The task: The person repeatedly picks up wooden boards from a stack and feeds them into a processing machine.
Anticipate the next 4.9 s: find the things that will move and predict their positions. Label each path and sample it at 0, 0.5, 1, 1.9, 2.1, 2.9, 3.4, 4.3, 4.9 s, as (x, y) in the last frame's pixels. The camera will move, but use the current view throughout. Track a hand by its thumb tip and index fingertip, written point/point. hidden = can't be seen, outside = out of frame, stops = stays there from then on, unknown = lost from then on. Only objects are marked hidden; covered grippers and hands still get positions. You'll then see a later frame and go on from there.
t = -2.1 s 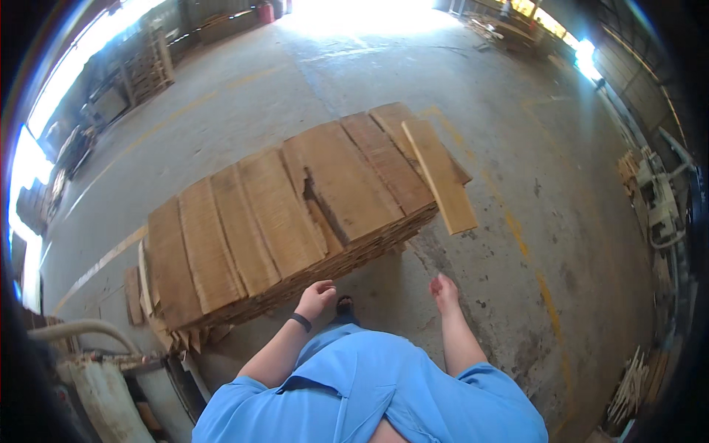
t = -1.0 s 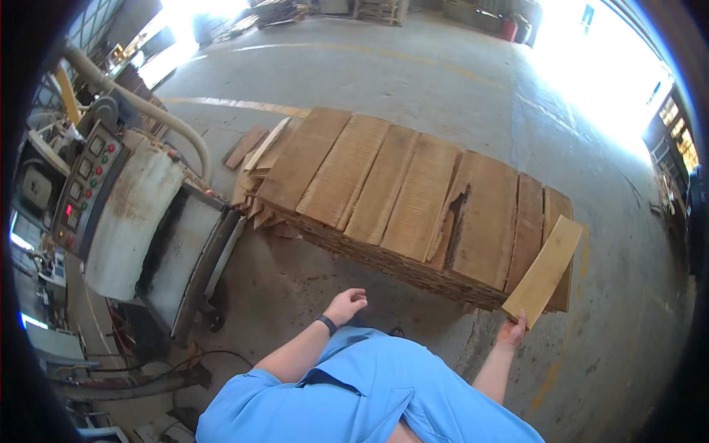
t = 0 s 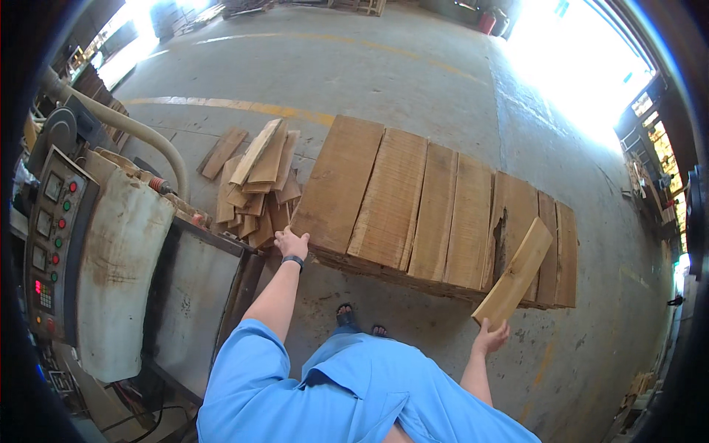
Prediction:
narrow pale yellow board: (516, 275) (516, 277) (521, 268) (438, 219) (339, 250) (223, 302) (211, 302) (179, 281) (171, 281)
wide smooth brown board: (337, 184) (339, 188) (335, 188) (245, 346) (215, 424) (192, 388) (183, 375) (156, 340) (150, 335)
left hand: (307, 237)/(286, 227) (313, 239)/(293, 244) (308, 228)/(309, 224) (255, 377)/(246, 357) (255, 435)/(238, 421) (261, 399)/(239, 387) (257, 386)/(239, 369) (216, 350)/(193, 333) (199, 340)/(178, 323)
right hand: (483, 319)/(505, 316) (497, 321)/(491, 322) (511, 310)/(507, 303) (468, 279)/(465, 264) (404, 287)/(395, 276) (284, 318)/(281, 312) (289, 326)/(268, 308) (226, 288)/(209, 284) (207, 285)/(192, 279)

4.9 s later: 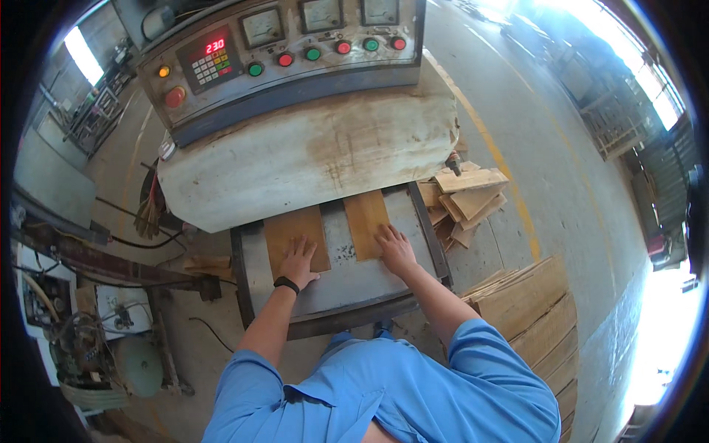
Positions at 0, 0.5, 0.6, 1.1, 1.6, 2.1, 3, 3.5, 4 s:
wide board with ridged saw marks: (521, 293) (521, 293) (521, 293) (521, 293) (521, 293) (530, 333) (532, 342) (499, 379) (401, 368)
narrow tan board: (543, 328) (543, 328) (543, 328) (543, 328) (543, 328) (537, 371) (546, 377) (530, 406) (478, 365)
left hand: (318, 277)/(315, 243) (323, 267)/(321, 240) (330, 268)/(329, 241) (400, 331)/(411, 310) (452, 383)/(464, 361) (490, 359)/(496, 333) (496, 359)/(492, 347) (454, 394)/(457, 383) (366, 410)/(369, 394)
right hand: (385, 255)/(378, 236) (406, 310)/(407, 296) (414, 335)/(417, 324) (410, 396)/(415, 388) (463, 428)/(471, 425) (493, 404)/(491, 399) (507, 404)/(506, 401) (491, 439)/(495, 430) (474, 421)/(477, 403)

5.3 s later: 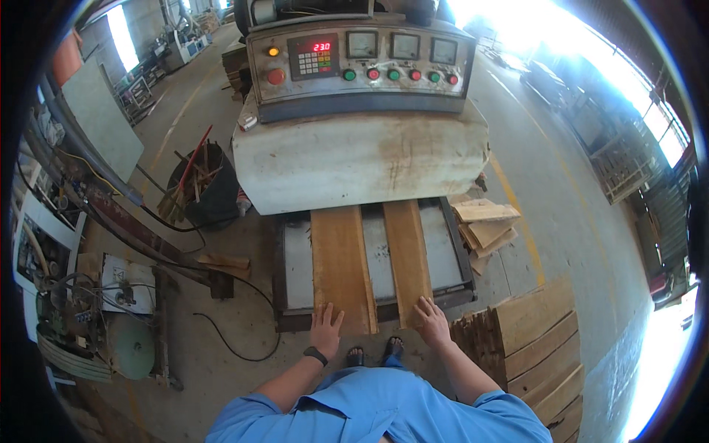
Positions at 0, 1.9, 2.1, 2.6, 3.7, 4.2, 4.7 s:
wide board with ridged saw marks: (341, 269) (360, 236) (360, 236) hidden hidden hidden hidden
narrow tan board: (409, 262) (415, 240) (415, 240) (415, 240) (415, 240) (415, 240) hidden
medium tan board with pale edge: (551, 388) (551, 388) (551, 388) (551, 388) (543, 400) (547, 384) (557, 397)
wide split board with bark edge: (557, 408) (557, 408) (557, 408) (557, 408) outside outside outside
left hand: (339, 335)/(342, 312) (392, 330)/(403, 318) (418, 347)/(430, 337) (457, 394)/(464, 380) (511, 409)/(509, 405) (515, 391)/(516, 379) (515, 418)/(525, 406)
right hand: (417, 326)/(416, 305) (438, 397)/(440, 393) outside/(425, 442) outside outside outside outside

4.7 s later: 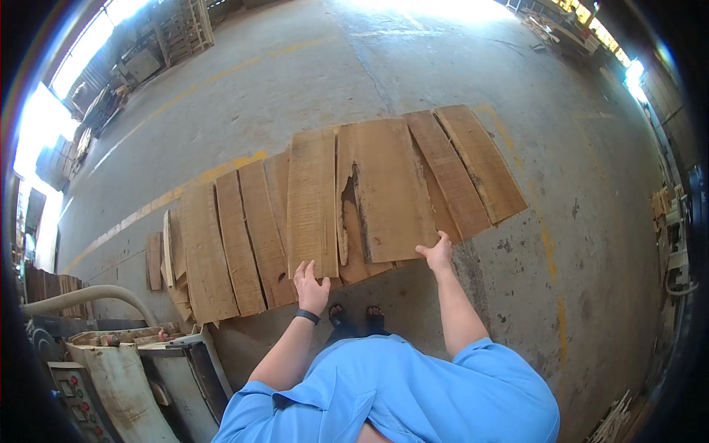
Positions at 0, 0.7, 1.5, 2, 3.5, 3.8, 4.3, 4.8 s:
wide split board with bark edge: (388, 190) (348, 174) (311, 228) (314, 257) (218, 365) (196, 413) outside (201, 435)
left hand: (327, 279)/(313, 262) (368, 265)/(344, 232) (294, 290)/(287, 280) (304, 316)/(303, 305) (244, 394)/(245, 383) (246, 435)/(241, 422) outside (254, 428)/(258, 425)
right hand: (421, 248)/(441, 232) (349, 234)/(371, 216) (372, 272)/(374, 257) (374, 283)/(366, 264) (286, 368)/(280, 357) (252, 400)/(246, 389) (245, 415)/(245, 407) (294, 335)/(296, 328)

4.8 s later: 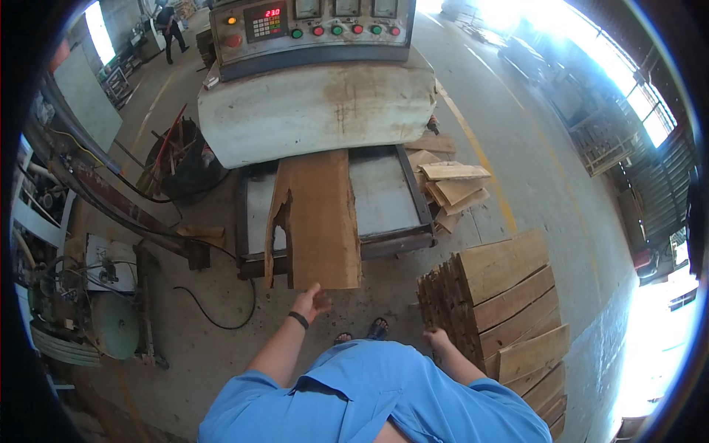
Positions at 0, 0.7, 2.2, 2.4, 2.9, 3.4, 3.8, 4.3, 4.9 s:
wide split board with bark edge: (317, 219) (316, 207) (305, 182) (307, 179) (308, 173) (318, 175) (318, 175) hidden hidden
left hand: (320, 288)/(321, 290) (319, 270)/(315, 249) (309, 231)/(306, 210) (308, 225)/(307, 205) (307, 209)/(305, 189) (323, 218)/(326, 203) (379, 286)/(388, 277) (448, 381)/(458, 375) (490, 417)/(495, 409)
right hand: (422, 335)/(424, 333) (415, 315)/(417, 312) (404, 326)/(406, 324) (400, 321)/(403, 318) (397, 337)/(401, 335) (382, 356)/(388, 361) (373, 381)/(369, 385) (381, 435)/(377, 435) outside

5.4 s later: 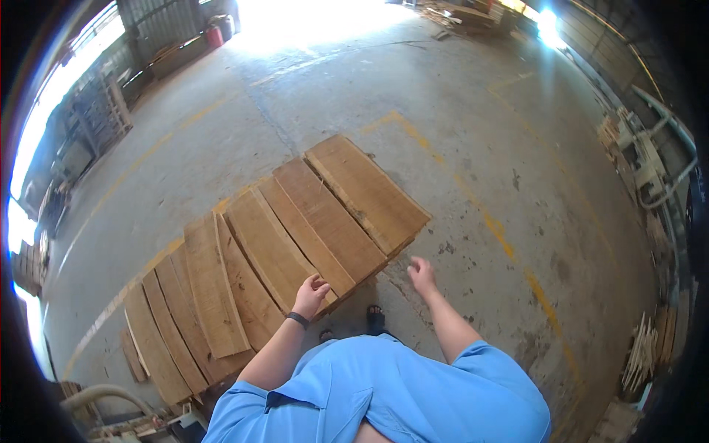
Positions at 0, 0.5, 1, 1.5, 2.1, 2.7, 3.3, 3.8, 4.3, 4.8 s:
narrow reddish-brown board: (330, 219) (327, 218) (312, 222) (296, 233) (296, 256) (307, 301) (266, 395) outside outside outside
wide tapered rough-edged board: (368, 194) (365, 192) (359, 199) (345, 220) (346, 253) (367, 301) (344, 352) outside outside outside
left hand: (329, 284)/(319, 274) (356, 271)/(334, 265) (336, 278)/(308, 271) (305, 286)/(278, 278) (299, 319)/(279, 311) (314, 358)/(313, 342) outside/(290, 424) outside outside outside
right hand: (410, 268)/(414, 260) (416, 219)/(422, 207) (407, 243)/(415, 234) (387, 271)/(394, 262) (381, 314)/(377, 312) (412, 339)/(406, 330) (407, 365)/(400, 343) outside/(272, 430) outside outside

